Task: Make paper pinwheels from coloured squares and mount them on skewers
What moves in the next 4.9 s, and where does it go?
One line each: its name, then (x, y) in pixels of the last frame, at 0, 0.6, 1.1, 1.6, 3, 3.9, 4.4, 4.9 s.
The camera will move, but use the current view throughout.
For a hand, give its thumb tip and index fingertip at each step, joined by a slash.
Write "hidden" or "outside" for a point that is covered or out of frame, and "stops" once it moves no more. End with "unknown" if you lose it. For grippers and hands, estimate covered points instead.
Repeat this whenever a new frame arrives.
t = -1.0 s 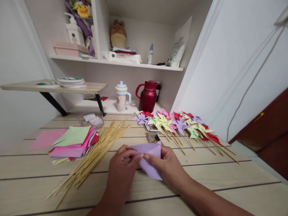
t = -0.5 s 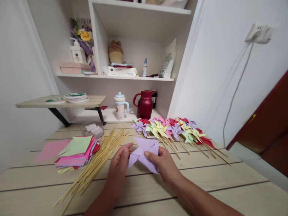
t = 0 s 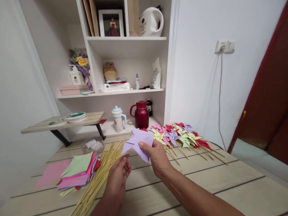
purple paper pinwheel: (139, 143) (143, 148) (138, 153) (138, 153) (126, 156) (131, 155) stops
left hand: (127, 159)/(128, 155) (137, 157)/(141, 150) (138, 157)/(140, 152) (136, 158)/(136, 150) (125, 156)/(125, 152) (129, 156)/(130, 151) (131, 157)/(131, 153) (131, 157)/(131, 155)
right hand: (139, 143)/(139, 140) (143, 149)/(143, 146) (137, 156)/(138, 154) (137, 156)/(137, 154) (140, 163)/(132, 161) (135, 162)/(138, 167) (136, 160)/(141, 166) (136, 160)/(140, 166)

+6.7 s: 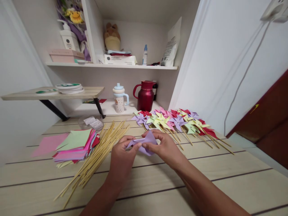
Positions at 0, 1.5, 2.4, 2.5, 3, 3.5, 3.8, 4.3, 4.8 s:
purple paper pinwheel: (144, 143) (146, 137) (143, 138) (142, 139) (147, 135) (145, 138) (143, 139) (148, 134) (144, 143)
left hand: (140, 142)/(141, 144) (142, 140)/(139, 132) (144, 141)/(142, 133) (144, 141)/(143, 133) (141, 140)/(144, 136) (142, 142)/(141, 145) (140, 142)/(139, 144) (130, 132)/(131, 133) (142, 145)/(144, 145)
right hand: (143, 144)/(143, 142) (145, 137)/(142, 133) (143, 139)/(141, 135) (143, 138)/(141, 136) (148, 134)/(146, 132) (146, 137)/(144, 134) (144, 138)/(142, 137) (148, 135)/(147, 134) (146, 146)/(147, 145)

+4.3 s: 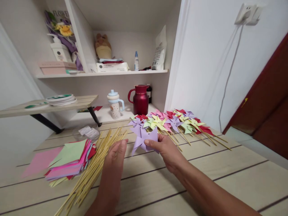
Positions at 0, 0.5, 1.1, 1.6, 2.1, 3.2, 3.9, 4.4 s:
purple paper pinwheel: (144, 140) (141, 149) (138, 150) (120, 140) (129, 141) (130, 146) stops
left hand: (126, 140)/(127, 140) (139, 152)/(141, 152) (138, 152)/(139, 156) (121, 143)/(121, 142) (127, 146)/(129, 148) (131, 148)/(133, 151) (130, 148)/(131, 152) (127, 146)/(128, 146)
right hand: (145, 141)/(144, 140) (143, 153)/(145, 152) (140, 153)/(141, 152) (138, 152)/(137, 141) (135, 152)/(137, 154) (136, 152)/(141, 157) (136, 150)/(140, 155) (152, 131)/(148, 135)

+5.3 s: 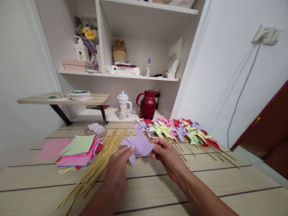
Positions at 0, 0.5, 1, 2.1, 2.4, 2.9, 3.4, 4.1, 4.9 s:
purple paper pinwheel: (138, 145) (141, 153) (145, 154) (145, 154) (145, 155) (145, 155) (146, 154) (146, 153) (147, 152)
left hand: (136, 146)/(136, 146) (142, 150)/(142, 153) (145, 152)/(145, 159) (144, 152)/(143, 158) (145, 154)/(145, 160) (145, 154)/(145, 160) (145, 154)/(145, 160) (146, 155)/(147, 161) (148, 155)/(149, 156)
right hand: (150, 144)/(151, 145) (150, 153)/(147, 136) (151, 154)/(149, 156) (153, 152)/(151, 152) (151, 151)/(149, 154) (149, 154)/(149, 157) (149, 153)/(150, 156) (149, 155)/(150, 157) (151, 154)/(154, 157)

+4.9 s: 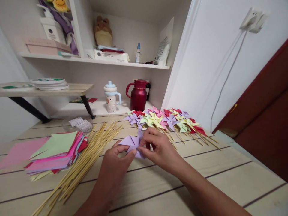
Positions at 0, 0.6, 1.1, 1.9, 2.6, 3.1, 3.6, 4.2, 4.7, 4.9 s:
left hand: (136, 148)/(138, 150) (139, 148)/(139, 145) (133, 144)/(134, 145) (133, 146)/(135, 149) (134, 147)/(135, 150) (130, 144)/(132, 147) (133, 146)/(134, 149) (135, 147)/(128, 136) (135, 147)/(132, 145) (134, 147)/(133, 146)
right hand: (140, 147)/(143, 150) (142, 146)/(144, 148) (144, 135)/(146, 121) (135, 150)/(134, 143) (135, 147)/(136, 148) (135, 148)/(136, 131) (135, 147)/(135, 144) (138, 141)/(138, 141) (138, 143)/(138, 142) (138, 145)/(138, 144)

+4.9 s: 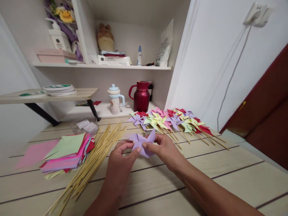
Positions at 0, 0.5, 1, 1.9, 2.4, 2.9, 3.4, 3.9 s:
purple paper pinwheel: (142, 143) (140, 145) (137, 145) (131, 145) (138, 144) (132, 142) stops
right hand: (143, 145)/(143, 144) (141, 146)/(143, 146) (160, 121)/(158, 120) (166, 118)/(163, 120) (159, 126)/(157, 126) (154, 135)/(152, 135) (154, 137)/(151, 139) (153, 137)/(151, 139)

